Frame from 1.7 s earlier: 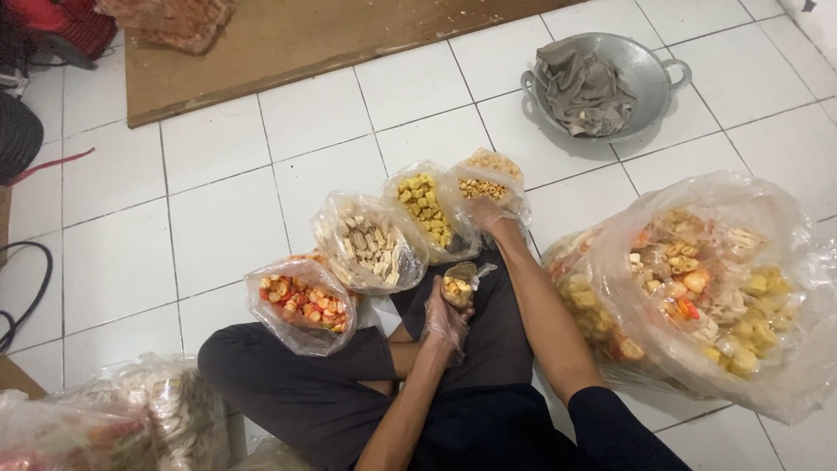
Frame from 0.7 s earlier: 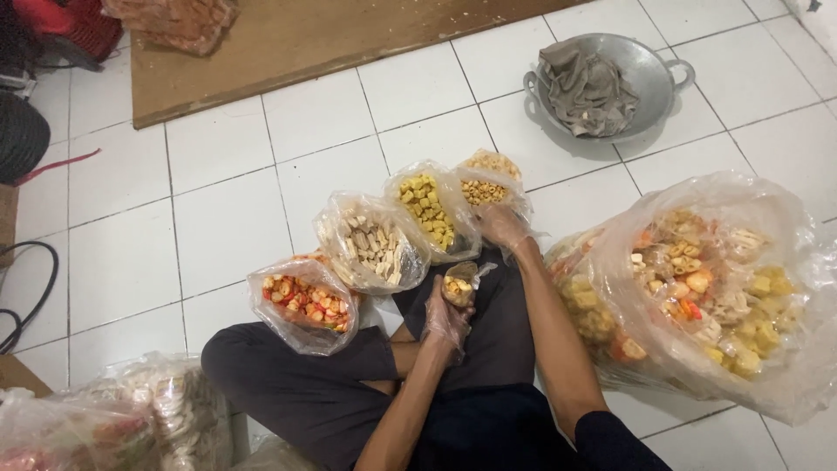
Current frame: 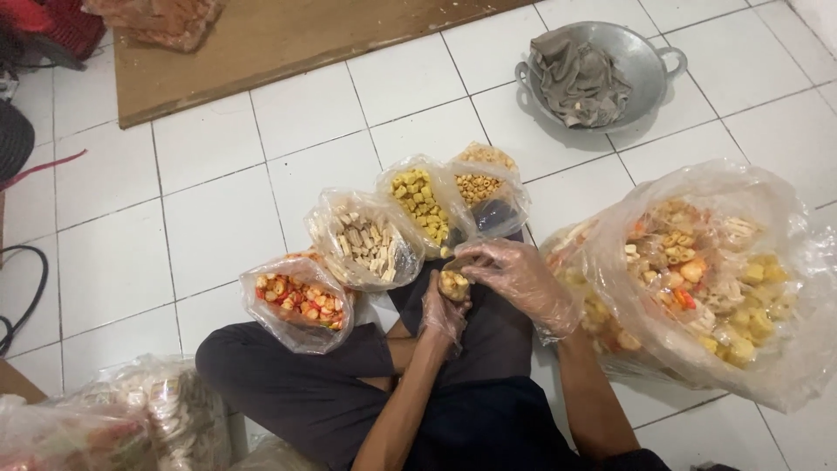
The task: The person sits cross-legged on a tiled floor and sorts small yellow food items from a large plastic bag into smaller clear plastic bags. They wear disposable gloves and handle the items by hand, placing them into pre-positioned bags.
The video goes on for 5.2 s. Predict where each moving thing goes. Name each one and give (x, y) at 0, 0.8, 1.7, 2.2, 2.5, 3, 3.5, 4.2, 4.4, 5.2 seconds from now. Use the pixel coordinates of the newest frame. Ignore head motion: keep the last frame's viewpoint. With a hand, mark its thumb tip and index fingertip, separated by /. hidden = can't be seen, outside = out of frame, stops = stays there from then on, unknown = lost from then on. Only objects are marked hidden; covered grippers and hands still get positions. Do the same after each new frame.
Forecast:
right hand: (455, 270)/(455, 250) (467, 200)/(465, 196) (458, 200)/(463, 204) (463, 211)/(457, 201) (467, 241)/(457, 229) (461, 278)/(456, 276) (431, 224)/(433, 226) (434, 231)/(440, 226) (447, 269)/(443, 258) (451, 174)/(460, 180)

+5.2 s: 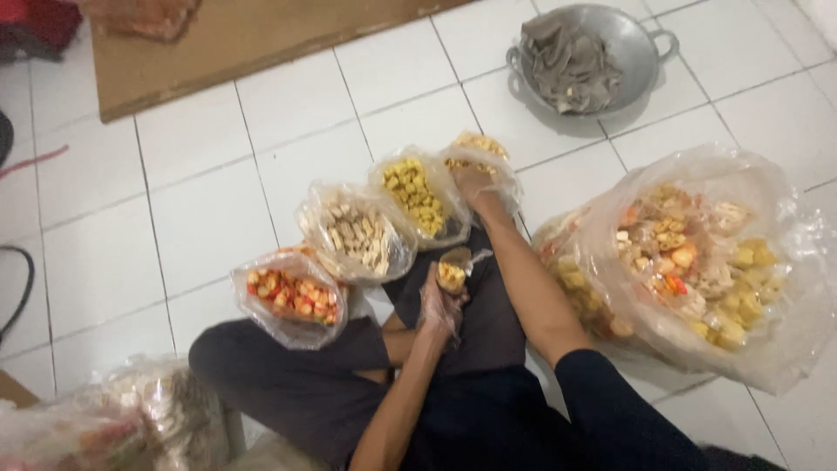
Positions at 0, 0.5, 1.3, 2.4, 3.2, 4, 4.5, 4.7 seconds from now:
left hand: (436, 260)/(452, 270) (438, 257)/(455, 270) (439, 258)/(451, 270) (442, 259)/(456, 273) (446, 253)/(469, 255) (438, 256)/(461, 267) stops
right hand: (449, 169)/(458, 175) (454, 195)/(454, 194) (473, 215)/(461, 208) (474, 196)/(466, 193) (464, 203)/(467, 206) (464, 210)/(469, 211) (471, 216)/(471, 205) (470, 224)/(467, 200)

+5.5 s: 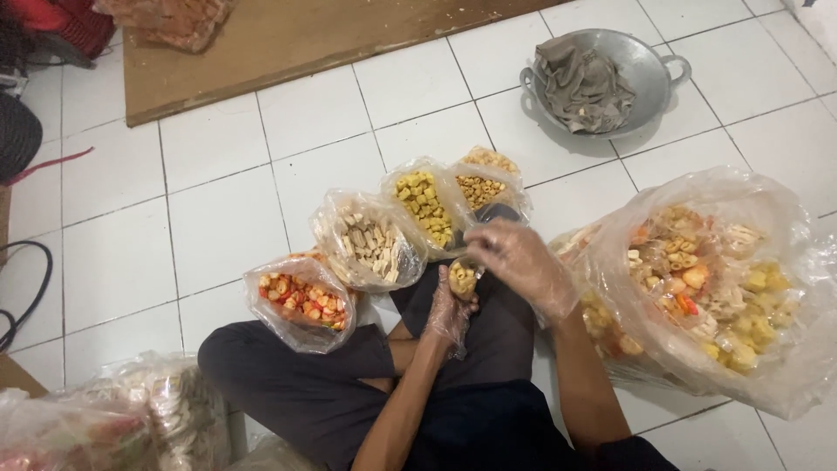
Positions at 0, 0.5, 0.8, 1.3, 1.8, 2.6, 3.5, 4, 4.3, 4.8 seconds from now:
right hand: (462, 252)/(460, 242) (473, 201)/(473, 199) (471, 207)/(472, 205) (470, 205)/(473, 203) (463, 212)/(467, 210) (460, 210)/(469, 210) (471, 211)/(476, 211) (465, 212)/(471, 214) (466, 212)/(468, 212) (466, 213)/(465, 210)

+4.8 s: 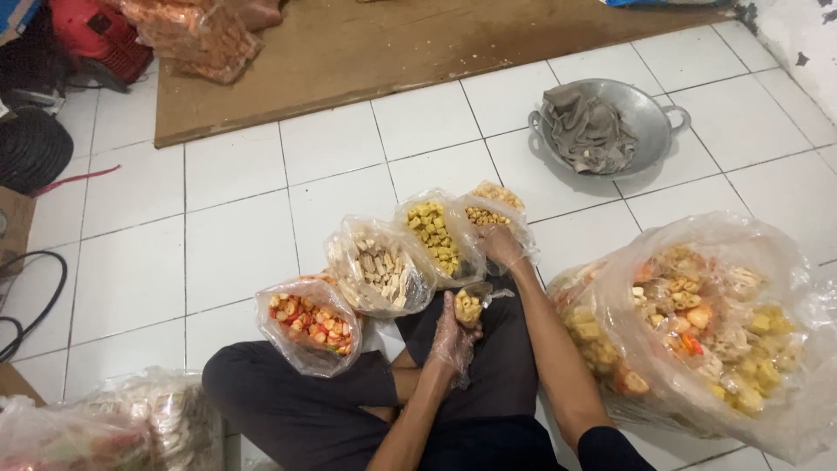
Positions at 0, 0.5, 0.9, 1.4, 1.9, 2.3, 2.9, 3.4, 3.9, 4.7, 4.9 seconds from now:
right hand: (474, 243)/(473, 240) (491, 260)/(484, 247) (473, 299)/(475, 293) (468, 310)/(477, 311) (476, 238)/(478, 238) (475, 238)/(477, 235) (479, 240)/(479, 234) (479, 244)/(479, 240) (478, 238)/(478, 234) (484, 236)/(479, 236) (497, 240)/(489, 233)

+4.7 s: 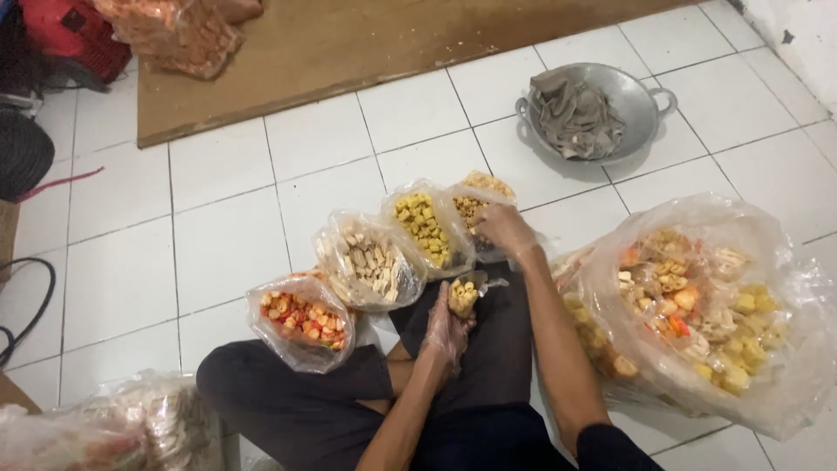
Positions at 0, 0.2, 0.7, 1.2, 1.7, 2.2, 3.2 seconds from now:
right hand: (476, 228)/(471, 228) (488, 233)/(480, 226) (471, 278)/(473, 272) (463, 296)/(475, 290) (473, 221)/(477, 226) (466, 248)/(473, 235) (467, 230)/(472, 225)

